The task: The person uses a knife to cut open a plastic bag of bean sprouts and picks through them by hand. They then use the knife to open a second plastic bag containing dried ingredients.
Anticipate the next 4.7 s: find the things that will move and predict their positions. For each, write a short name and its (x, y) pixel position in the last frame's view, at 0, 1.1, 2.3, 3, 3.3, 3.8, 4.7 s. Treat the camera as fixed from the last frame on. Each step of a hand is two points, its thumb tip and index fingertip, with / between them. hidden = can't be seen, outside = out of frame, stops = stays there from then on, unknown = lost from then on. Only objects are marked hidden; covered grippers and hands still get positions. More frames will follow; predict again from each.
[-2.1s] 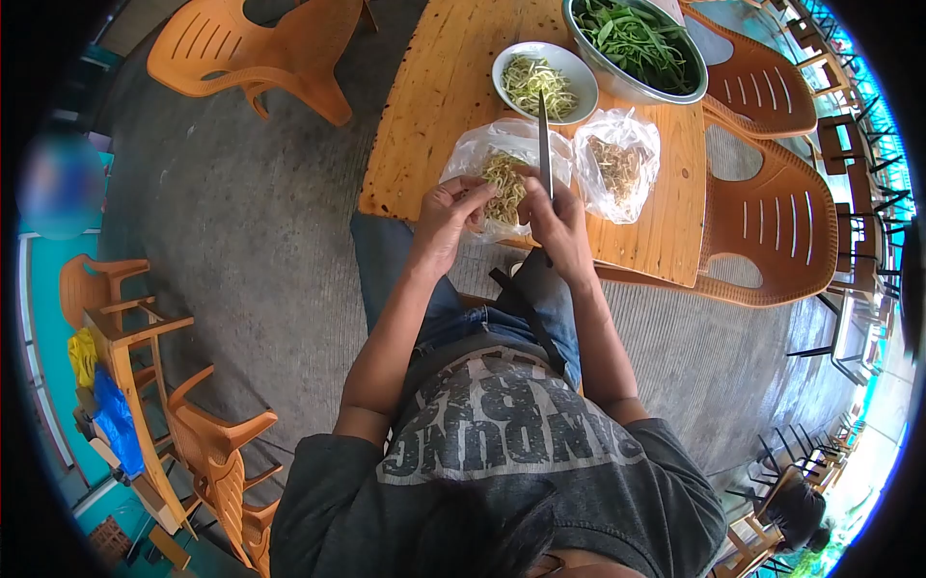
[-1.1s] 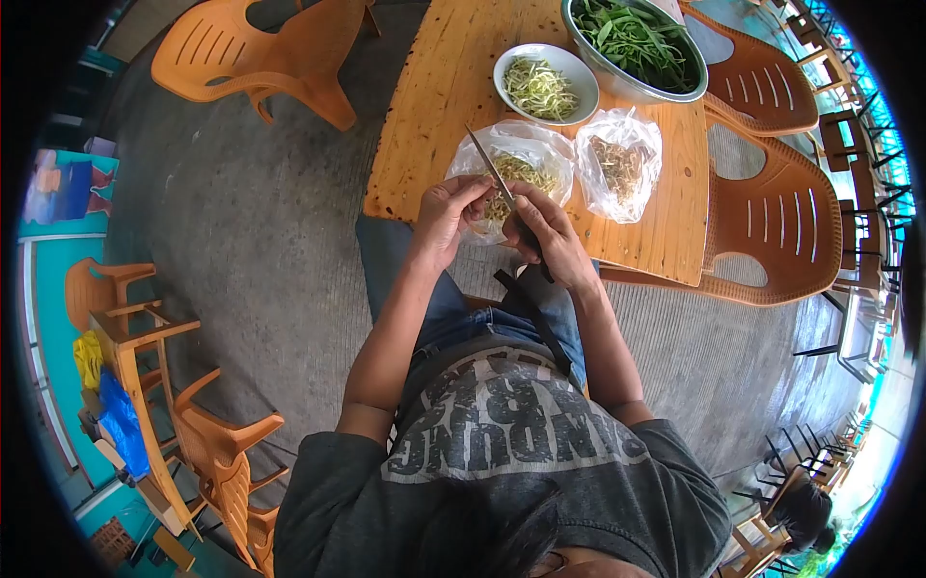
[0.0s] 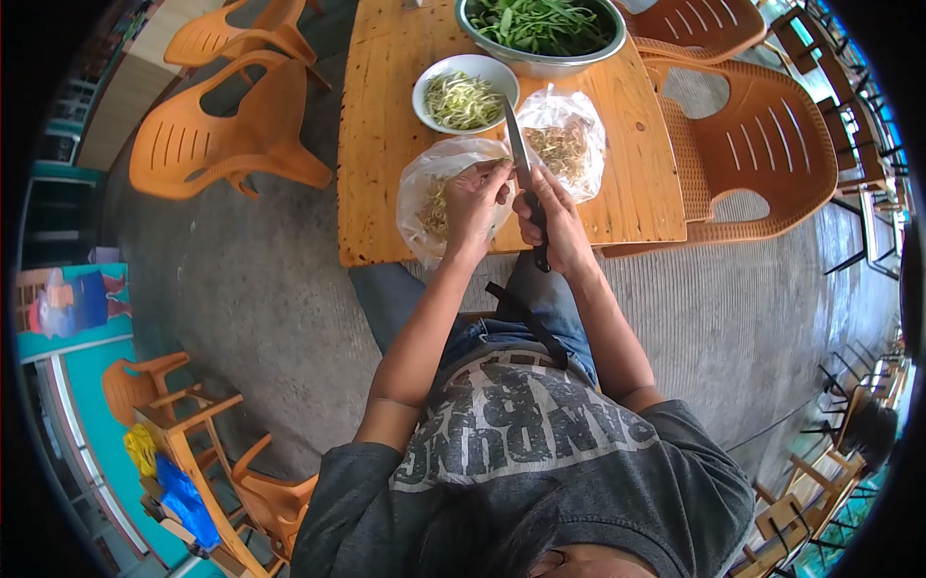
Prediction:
kitchen knife with black handle: (524, 173) (565, 133) (476, 168) (576, 153) (574, 168) (560, 171) (429, 188)
small handful of bean sprouts: (501, 171) (400, 230) (428, 236) (551, 163) (550, 170) (547, 185) (404, 256)
left hand: (508, 163)/(512, 166) (387, 225)/(391, 214) (424, 227)/(441, 221) (562, 155)/(564, 162) (567, 167)/(567, 174) (558, 189)/(558, 189) (397, 244)/(408, 250)
right hand: (538, 173)/(518, 176) (563, 154)/(571, 157) (454, 200)/(454, 203) (598, 164)/(581, 149) (594, 179)/(575, 162) (576, 178)/(565, 168) (440, 201)/(444, 187)

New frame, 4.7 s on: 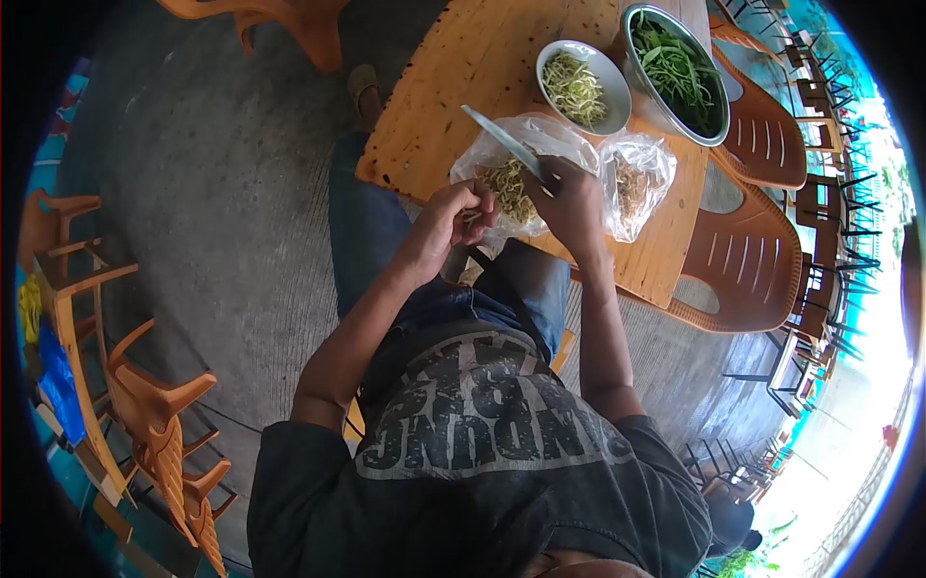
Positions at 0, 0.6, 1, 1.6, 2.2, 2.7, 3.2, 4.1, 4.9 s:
kitchen knife with black handle: (524, 156) (586, 165) (586, 176) (593, 188) (587, 201) (604, 201) (620, 214) (627, 185) (624, 168)
small handful of bean sprouts: (475, 214) (503, 201) (538, 186) (537, 194) (536, 203) (562, 191) (589, 204) (483, 220) (551, 178)
left hand: (474, 196)/(483, 210) (506, 193)/(519, 201) (537, 187)/(542, 193) (534, 189)/(537, 187) (556, 211)/(554, 210) (583, 196)/(580, 196) (610, 213)/(604, 211) (476, 197)/(485, 211) (565, 175)/(567, 181)
right hand: (530, 176)/(537, 164) (558, 180)/(549, 183) (558, 190)/(548, 184) (557, 208)/(555, 202) (569, 218)/(570, 210) (616, 214)/(606, 186) (628, 229)/(617, 211) (603, 190)/(610, 187) (585, 175)/(577, 177)

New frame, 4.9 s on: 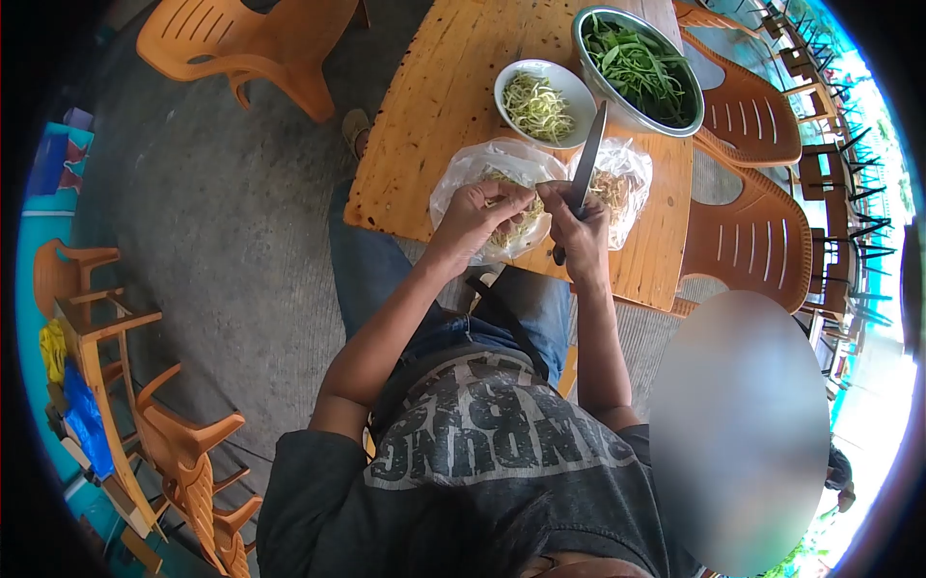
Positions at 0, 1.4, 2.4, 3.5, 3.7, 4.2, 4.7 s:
kitchen knife with black handle: (583, 176) (638, 205) (611, 208) (508, 193) (536, 209) (495, 193) (498, 188)
small handful of bean sprouts: (512, 199) (541, 192) (588, 205) (457, 229) (457, 211) (428, 209) (431, 205)
left hand: (525, 195)/(529, 199) (544, 185)/(545, 188) (605, 218)/(607, 217) (471, 229)/(472, 219) (473, 210)/(472, 194) (450, 200)/(440, 201) (456, 196)/(449, 199)
right hand: (544, 190)/(540, 194) (627, 210)/(639, 193) (621, 230)/(617, 214) (511, 221)/(521, 191) (536, 233)/(553, 198) (484, 236)/(506, 185) (496, 219)/(512, 181)

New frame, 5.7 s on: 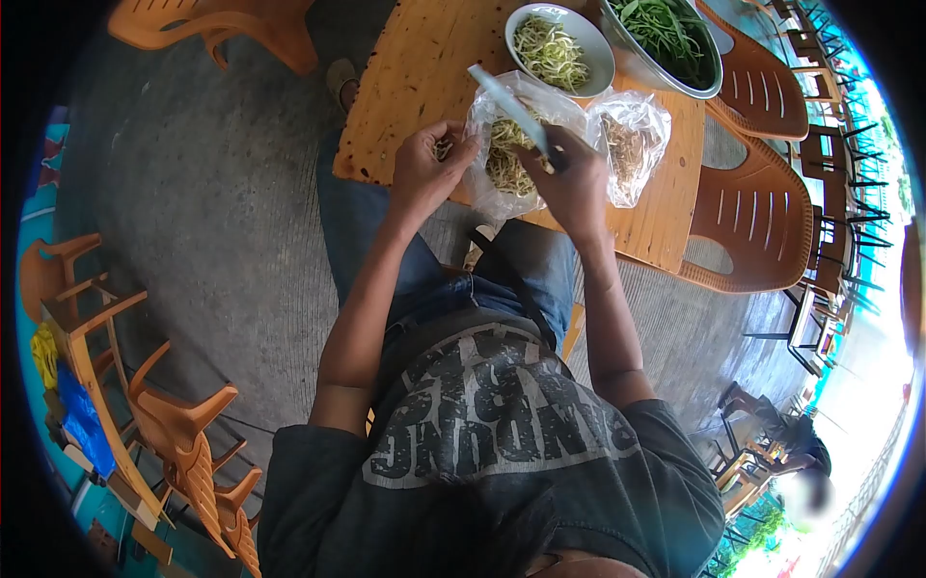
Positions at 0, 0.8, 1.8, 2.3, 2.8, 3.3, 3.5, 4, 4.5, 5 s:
kitchen knife with black handle: (527, 123) (543, 116) (587, 141) (628, 152) (655, 176) (644, 181) (658, 168) (659, 140) (521, 109) (610, 152)
small handful of bean sprouts: (444, 147) (453, 143) (545, 139) (547, 145) (624, 156) (623, 186) (614, 208) (486, 128) (476, 151) (541, 155)
left hand: (474, 139)/(472, 137) (495, 130)/(486, 136) (545, 133)/(554, 147) (565, 144)/(568, 143) (645, 161)/(643, 163) (636, 188)/(633, 186) (626, 214)/(629, 218) (479, 119)/(499, 126) (464, 147)/(485, 144) (533, 147)/(543, 146)
right hand: (525, 150)/(538, 134) (546, 138)/(556, 126) (555, 145)/(558, 122) (638, 172)/(608, 129) (666, 192)/(653, 160) (651, 191)/(646, 172) (659, 174)/(655, 161) (633, 159)/(638, 152) (523, 132)/(536, 121) (551, 163)/(551, 156)

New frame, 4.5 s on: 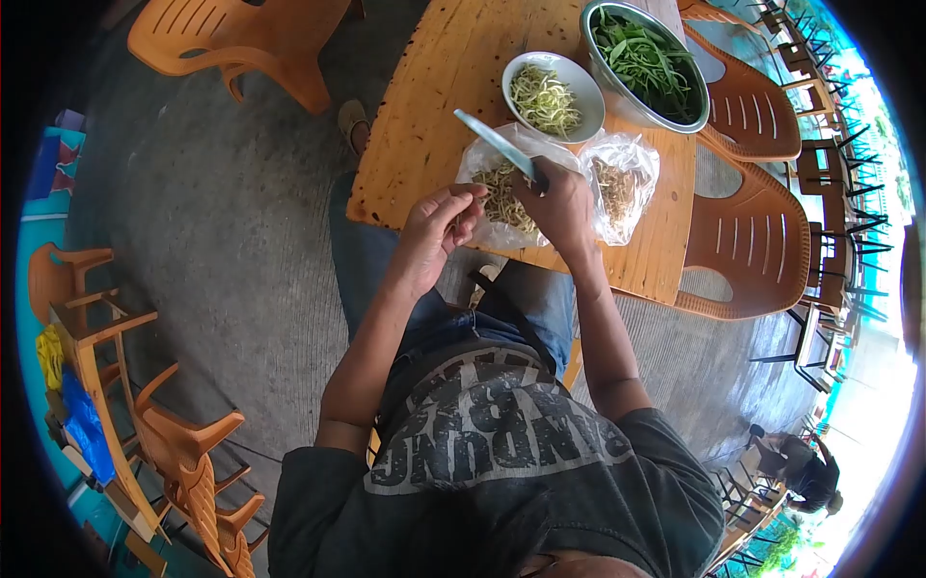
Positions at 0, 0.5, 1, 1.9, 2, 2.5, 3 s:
kitchen knife with black handle: (517, 158) (596, 196) (575, 215) (566, 188) (562, 192) (555, 188) (540, 207)
small handful of bean sprouts: (475, 199) (533, 202) (531, 211) (532, 206) (531, 206) (532, 209) (518, 206)
left hand: (464, 196)/(483, 193) (525, 195)/(535, 193) (527, 202)/(532, 196) (533, 209)/(536, 206) (533, 208)/(536, 204) (535, 210)/(536, 207) (530, 199)/(527, 199)
right hand: (519, 180)/(530, 169) (543, 208)/(542, 202) (547, 223)/(541, 219) (542, 210)/(543, 204) (544, 207)/(550, 199) (542, 201)/(552, 192) (556, 223)/(550, 190)

